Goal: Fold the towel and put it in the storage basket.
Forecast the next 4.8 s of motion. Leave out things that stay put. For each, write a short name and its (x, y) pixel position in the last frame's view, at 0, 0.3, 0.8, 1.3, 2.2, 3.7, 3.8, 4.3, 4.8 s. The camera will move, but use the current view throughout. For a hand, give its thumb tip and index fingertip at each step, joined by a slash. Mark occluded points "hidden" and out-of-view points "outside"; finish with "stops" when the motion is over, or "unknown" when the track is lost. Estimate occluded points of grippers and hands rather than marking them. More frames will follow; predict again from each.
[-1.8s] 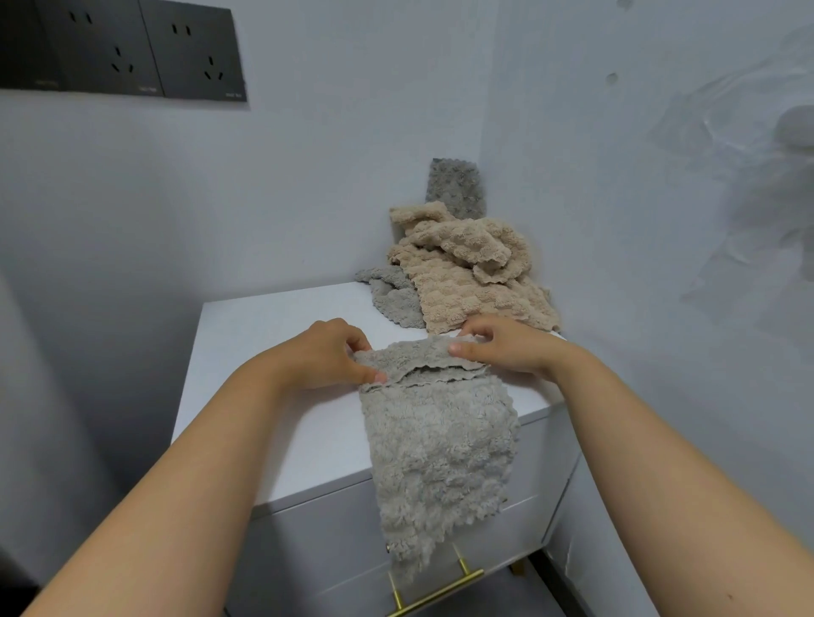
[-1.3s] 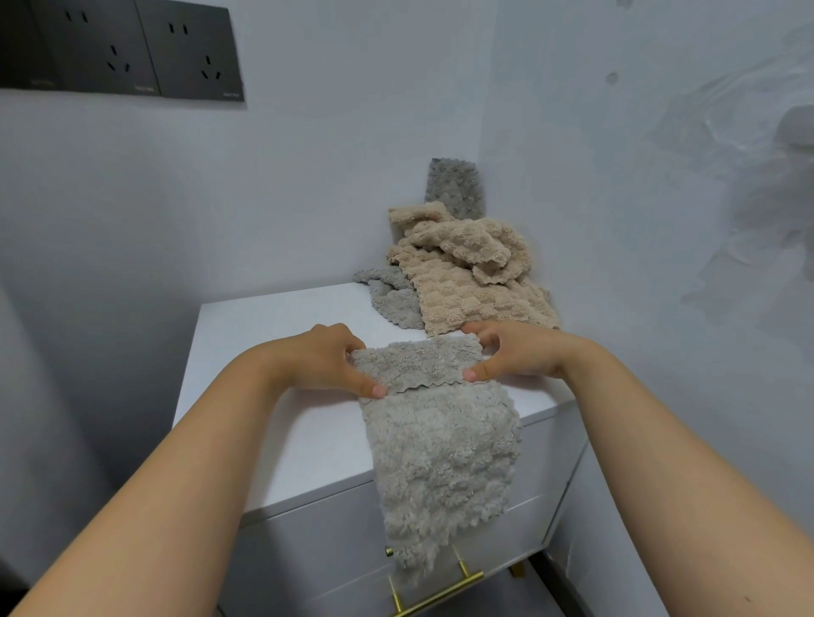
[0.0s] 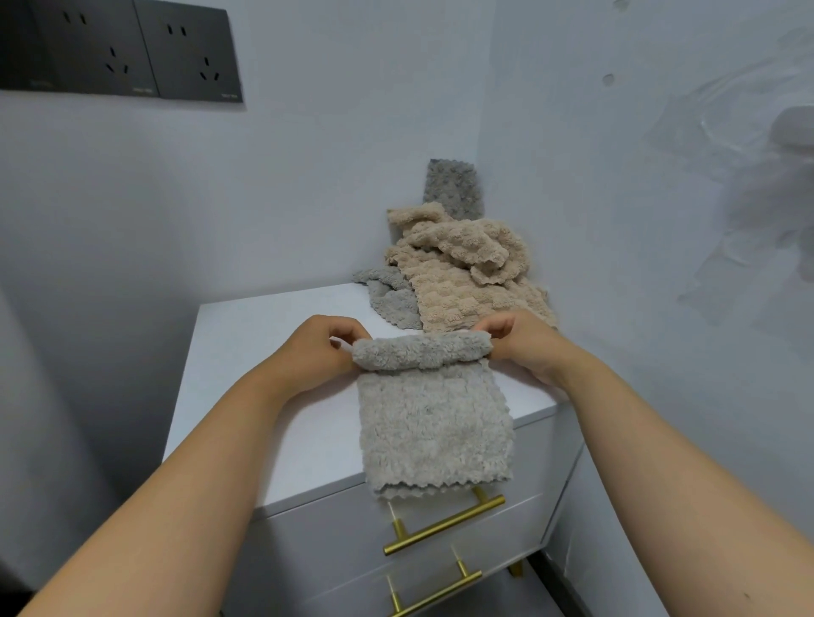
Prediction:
light grey towel: (432, 411) (432, 416) (433, 418) (428, 379) (425, 377) outside outside outside outside
left hand: (355, 360)/(370, 360) (392, 338)/(372, 361) (400, 388)/(385, 376) (380, 360)/(380, 339) (414, 343)/(407, 342) outside outside outside outside
right hand: (477, 357)/(466, 349) (457, 325)/(462, 353) (456, 383)/(448, 348) (446, 356)/(459, 331) (462, 353)/(471, 357) outside outside outside outside

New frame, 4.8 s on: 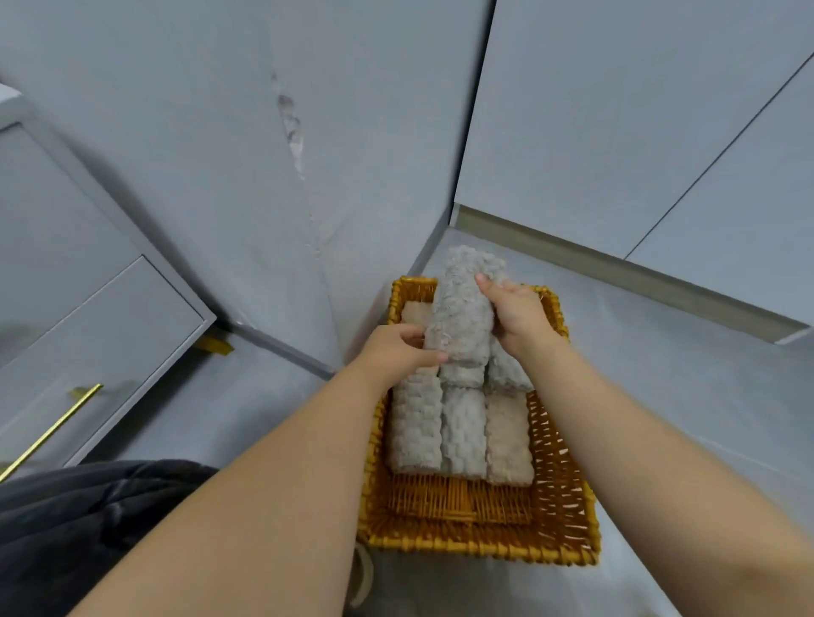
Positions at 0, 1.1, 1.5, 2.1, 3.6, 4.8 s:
light grey towel: (463, 307) (455, 416) (457, 423) (455, 440) hidden hidden
left hand: (452, 355)/(439, 335) (378, 399)/(380, 400) (378, 397)/(375, 398) (387, 371)/(387, 373) outside outside
right hand: (469, 273)/(468, 282) (476, 391)/(484, 374) (420, 389)/(449, 363) (428, 366)/(460, 336) outside outside

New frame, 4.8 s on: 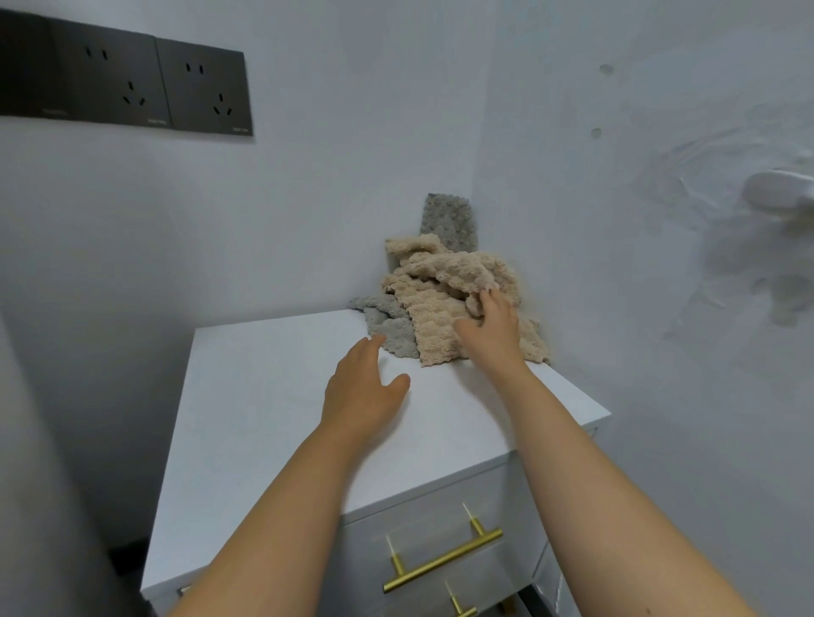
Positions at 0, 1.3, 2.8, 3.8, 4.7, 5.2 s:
beige towel: (460, 272) (458, 355) (433, 444) (436, 405) (443, 418) (469, 502)
left hand: (403, 370)/(380, 331) (460, 336)/(462, 295) (332, 347)/(333, 369) (338, 350)/(349, 333) (373, 391)/(358, 367) (490, 418)/(461, 451)
right hand: (459, 320)/(473, 291) (496, 270)/(492, 227) (545, 342)/(550, 346) (547, 338)/(551, 347) (569, 434)/(571, 440) (571, 375)/(572, 377)

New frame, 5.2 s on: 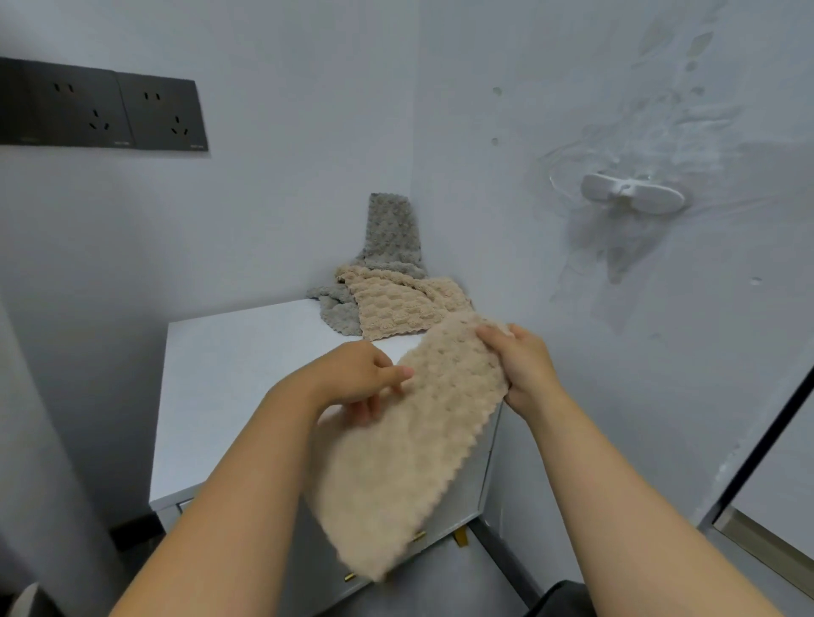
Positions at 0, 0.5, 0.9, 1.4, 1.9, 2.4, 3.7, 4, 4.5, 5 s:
beige towel: (407, 439) (465, 415) (448, 403) (419, 443) (379, 410) (387, 401) (382, 421) (382, 420) (382, 419) (377, 374)
left hand: (412, 367)/(393, 395) (429, 365)/(433, 354) (405, 324)/(401, 322) (385, 341)/(384, 336) (336, 337)/(325, 352) (335, 360)/(329, 339) (343, 367)/(336, 347) (351, 366)/(338, 348) (343, 384)/(334, 364) (327, 343)/(323, 335)
right hand: (474, 332)/(475, 333) (458, 327)/(481, 335) (496, 320)/(451, 353) (439, 349)/(441, 355) (391, 343)/(420, 340) (403, 346)/(427, 339) (404, 373)/(410, 356) (404, 373)/(424, 357) (411, 376)/(410, 346) (397, 338)/(400, 331)

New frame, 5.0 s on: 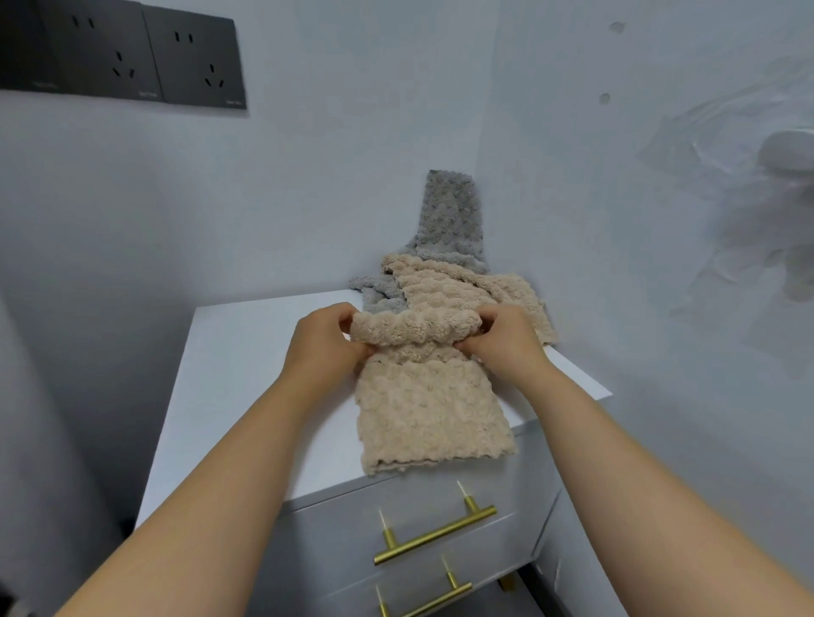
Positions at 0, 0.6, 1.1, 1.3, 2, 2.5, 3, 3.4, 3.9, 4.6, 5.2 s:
beige towel: (427, 391) (433, 408) (433, 411) (433, 412) (430, 375) (431, 362) (437, 383) (438, 394) (462, 364) outside outside
left hand: (368, 346)/(364, 336) (345, 368)/(372, 375) (410, 377)/(377, 358) (405, 381)/(383, 356) (390, 365)/(389, 324) (377, 375)/(389, 342) (426, 361)/(397, 371) (420, 403)/(414, 359) (444, 388)/(432, 352) (719, 490)/(703, 454) outside
right hand: (454, 347)/(458, 339) (476, 375)/(466, 361) (453, 379)/(470, 375) (450, 388)/(462, 367) (451, 365)/(469, 345) (467, 374)/(470, 343) (457, 356)/(482, 375) (443, 358)/(476, 381) (471, 355)/(461, 342) (748, 378)/(772, 379) outside

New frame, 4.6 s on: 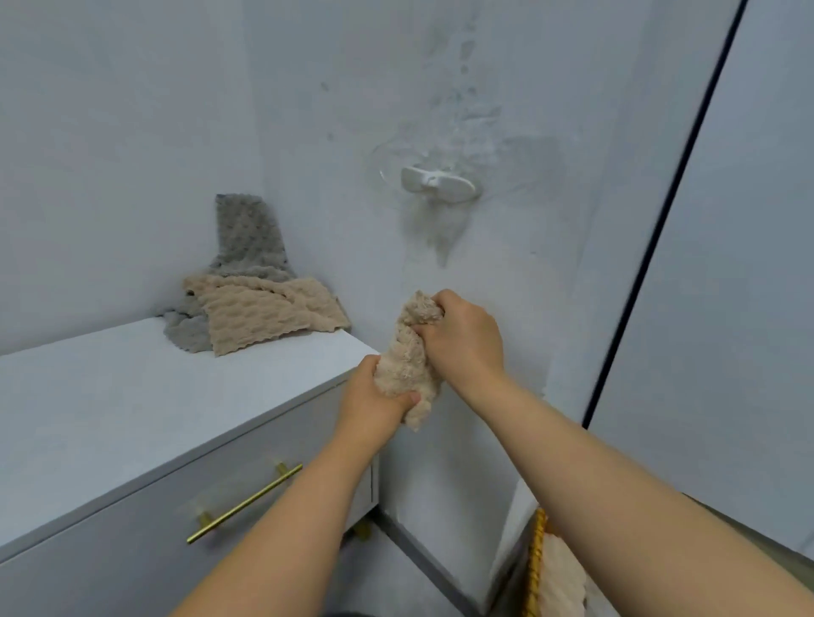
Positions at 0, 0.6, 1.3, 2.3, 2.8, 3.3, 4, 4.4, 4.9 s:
beige towel: (410, 360) (640, 486) (642, 522) outside outside outside outside outside hidden
left hand: (416, 394)/(403, 374) (618, 513)/(601, 495) (630, 555)/(616, 550) outside outside outside/(523, 615) (571, 527)/(576, 492) (553, 427)/(550, 383) (319, 339)/(318, 291)
right hand: (418, 320)/(432, 317) (585, 415)/(599, 421) (638, 492)/(623, 487) outside outside outside (614, 528)/(640, 491) (602, 436)/(618, 380) (397, 352)/(386, 294)

